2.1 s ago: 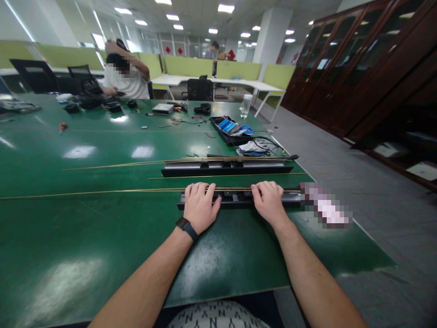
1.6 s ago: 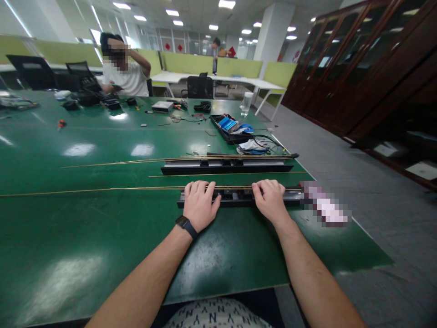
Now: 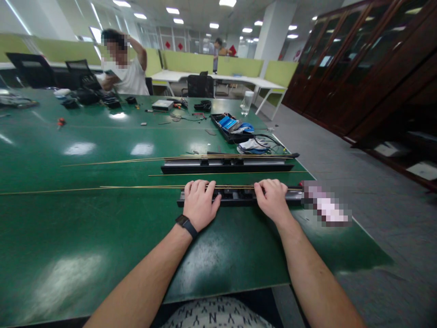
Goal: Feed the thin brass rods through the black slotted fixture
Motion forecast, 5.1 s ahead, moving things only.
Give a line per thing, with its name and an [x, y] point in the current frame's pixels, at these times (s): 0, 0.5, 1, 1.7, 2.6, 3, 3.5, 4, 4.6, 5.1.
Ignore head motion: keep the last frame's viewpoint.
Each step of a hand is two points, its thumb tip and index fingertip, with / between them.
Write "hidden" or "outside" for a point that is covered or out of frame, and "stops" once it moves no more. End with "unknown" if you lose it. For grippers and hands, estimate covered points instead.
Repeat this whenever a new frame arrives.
thin brass rod: [221, 186] [218, 186] [216, 186] [211, 185] [207, 185] [203, 186] [199, 185] [195, 185] [188, 186] [182, 186]

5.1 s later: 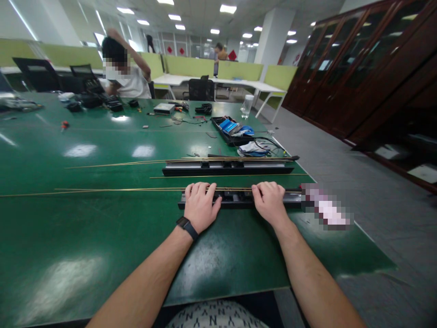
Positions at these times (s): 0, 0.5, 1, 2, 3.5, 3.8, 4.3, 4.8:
thin brass rod: [183, 189] [179, 189] [177, 188] [172, 189] [168, 188] [167, 188] stops

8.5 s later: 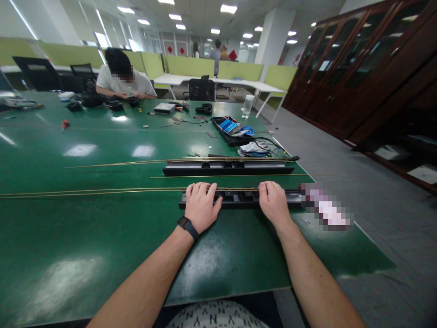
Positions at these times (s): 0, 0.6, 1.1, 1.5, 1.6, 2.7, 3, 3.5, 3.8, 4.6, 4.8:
right hand: [261, 184]/[259, 190] [265, 183]/[265, 192] [264, 184]/[261, 188] [259, 186]/[254, 187] [259, 186]/[254, 185] [253, 187]/[253, 185] [255, 186]/[255, 185] [259, 186]/[257, 184] [253, 188]/[252, 186] stops

